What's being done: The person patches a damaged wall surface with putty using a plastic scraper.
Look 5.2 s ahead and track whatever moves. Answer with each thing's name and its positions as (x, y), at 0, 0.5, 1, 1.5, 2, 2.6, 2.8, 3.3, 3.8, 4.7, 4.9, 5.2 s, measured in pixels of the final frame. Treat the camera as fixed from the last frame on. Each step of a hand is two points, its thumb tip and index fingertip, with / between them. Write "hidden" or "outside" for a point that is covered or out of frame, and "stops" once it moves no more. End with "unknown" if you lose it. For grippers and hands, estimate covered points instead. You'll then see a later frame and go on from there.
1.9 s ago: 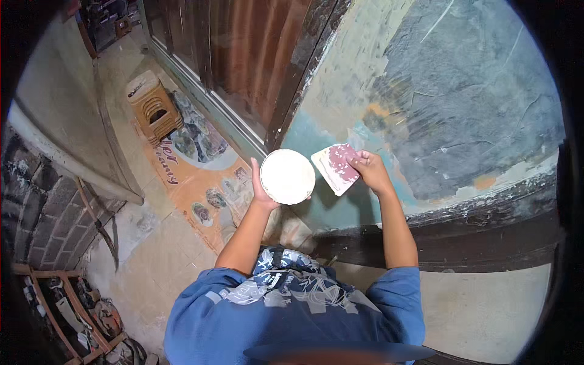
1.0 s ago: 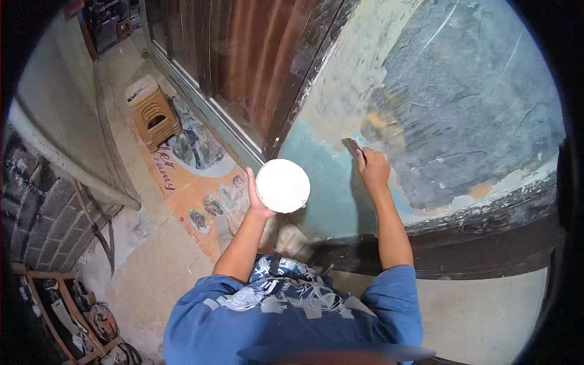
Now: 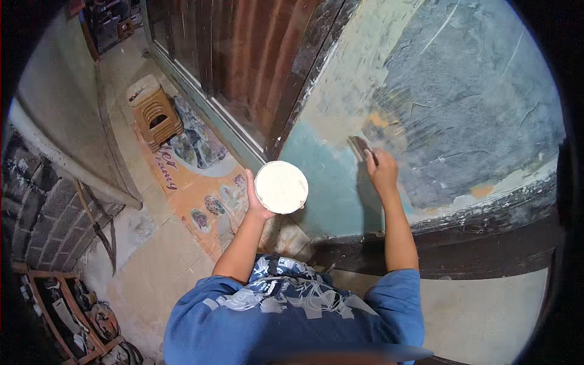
round tub of white putty: (281, 187) (281, 186) (283, 185) (287, 186) (291, 189) (284, 168) (280, 164) (279, 173) (277, 171) (292, 176) stops
pink plastic scraper: (360, 147) (353, 153) (334, 176) (332, 185) (358, 157) (365, 145) (362, 149) (363, 147) (367, 144) (338, 179) (338, 181) (334, 177)
left hand: (245, 170)/(280, 164) (245, 168)/(283, 163) (247, 166)/(284, 162) (250, 166)/(289, 161) (253, 170)/(289, 165) (246, 149)/(283, 144) (243, 146)/(281, 141) (242, 151)/(279, 149) (240, 148)/(280, 147) (256, 153)/(297, 152) stops
right hand: (367, 153)/(370, 152) (362, 156)/(366, 154) (348, 166)/(347, 167) (343, 174)/(342, 175) (369, 156)/(370, 156) (373, 151)/(377, 149) (371, 153)/(375, 152) (372, 152)/(376, 151) (373, 149)/(377, 150) (347, 168)/(347, 170) stops

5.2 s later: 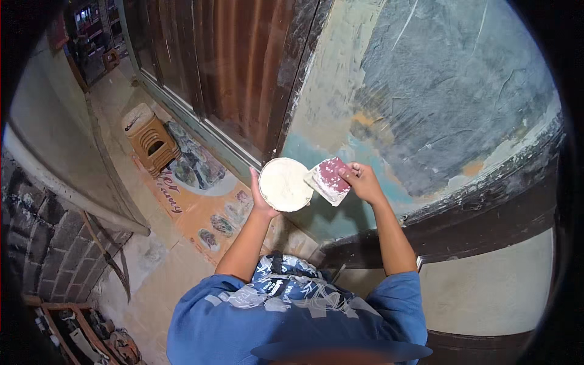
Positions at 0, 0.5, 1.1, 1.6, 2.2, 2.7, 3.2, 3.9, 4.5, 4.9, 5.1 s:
round tub of white putty: (286, 184) (282, 183) (281, 180) (279, 178) (279, 178) (276, 177) (272, 178) (268, 184) stops
pink plastic scraper: (329, 180) (328, 171) (359, 144) (351, 148) (356, 138) (350, 146) (344, 152) (359, 141) (318, 184) (313, 182) (340, 160)
left hand: (251, 168)/(288, 163) (247, 167)/(284, 161) (245, 165)/(278, 159) (244, 164)/(278, 157) (244, 163)/(278, 157) (239, 162)/(274, 155) (236, 165)/(270, 157) (231, 171)/(264, 162) (237, 171)/(272, 165) (238, 171)/(274, 165) (234, 171)/(269, 163)
right hand: (340, 171)/(339, 171) (340, 169)/(343, 166) (369, 146)/(372, 143) (360, 148)/(363, 147) (364, 145)/(367, 145) (360, 149)/(362, 148) (353, 155)/(357, 154) (362, 144)/(365, 144) (326, 172)/(328, 175) (324, 174)/(322, 176) (352, 155)/(353, 157)

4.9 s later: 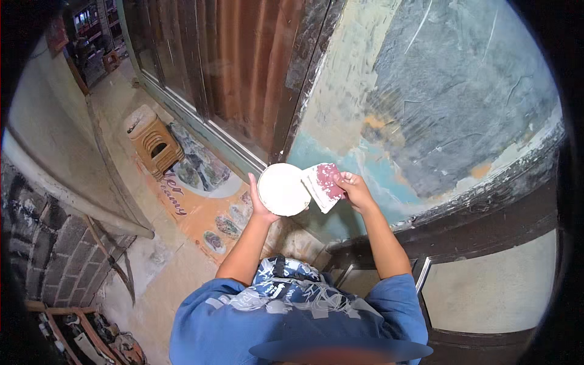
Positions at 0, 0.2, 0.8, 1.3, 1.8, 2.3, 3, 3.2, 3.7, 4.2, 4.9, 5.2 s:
round tub of white putty: (284, 190) (281, 189) (275, 187) (273, 191) (269, 192) (267, 193) (272, 197) (275, 198) (284, 197) (288, 194) stops
pink plastic scraper: (324, 185) (350, 163) (355, 159) (351, 164) (348, 162) (352, 157) (354, 164) (357, 168) (328, 195) (332, 192) (361, 156) (359, 158)
left hand: (248, 175)/(284, 168) (244, 174)/(279, 166) (238, 174)/(274, 164) (236, 177)/(271, 168) (231, 180)/(269, 169) (228, 182)/(261, 172) (233, 184)/(267, 174) (238, 185)/(274, 176) (246, 183)/(283, 176) (249, 178)/(288, 171) (250, 178)/(285, 167) (252, 183)/(286, 170)
right hand: (335, 177)/(333, 179) (362, 158)/(363, 160) (361, 164)/(365, 165) (358, 167)/(363, 167) (356, 164)/(360, 166) (357, 162)/(362, 164) (360, 168)/(365, 169) (363, 166)/(367, 169) (337, 183)/(336, 184) (343, 182)/(340, 184) (368, 161)/(372, 159) (365, 162)/(369, 161)

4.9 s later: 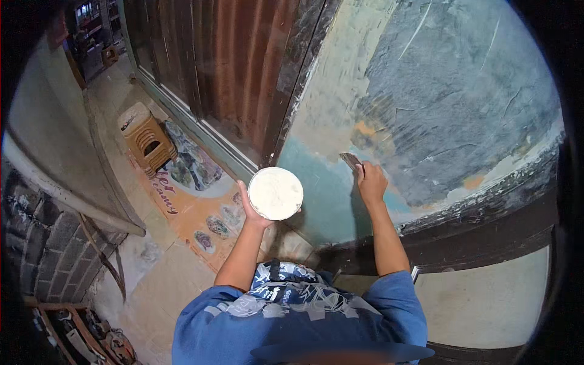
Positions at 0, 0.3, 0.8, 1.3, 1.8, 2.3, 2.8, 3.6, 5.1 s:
pink plastic scraper: (351, 162) (348, 164) (350, 162) (347, 164) (343, 170) (345, 168) (322, 196) (339, 181) (334, 183)
left hand: (237, 182)/(273, 171) (240, 186)/(273, 174) (233, 195)/(265, 179) (235, 196)/(268, 181) (232, 198)/(262, 182) (234, 195)/(264, 181) (237, 188)/(272, 176) (242, 194)/(273, 181) (241, 194)/(272, 181)
right hand: (358, 167)/(362, 166) (354, 168)/(359, 168) (356, 170)/(361, 171) (353, 171)/(358, 172) (352, 175)/(357, 177) (352, 174)/(358, 175) (334, 184)/(333, 184) (352, 175)/(351, 175) (347, 174)/(348, 175)

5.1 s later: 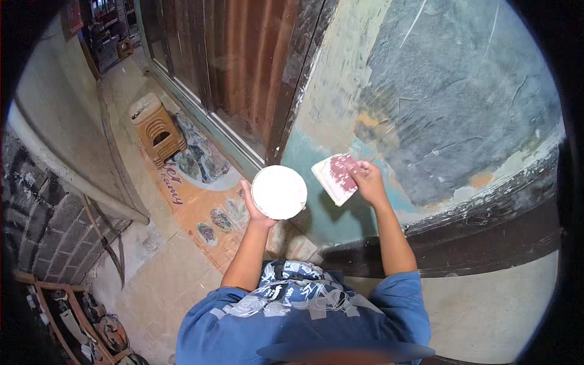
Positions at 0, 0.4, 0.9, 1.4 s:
pink plastic scraper: (336, 177) (326, 192) (353, 166) (354, 163)
right hand: (350, 168)/(350, 169) (333, 180)/(334, 181) (363, 159)/(360, 159) (361, 166)/(365, 166)

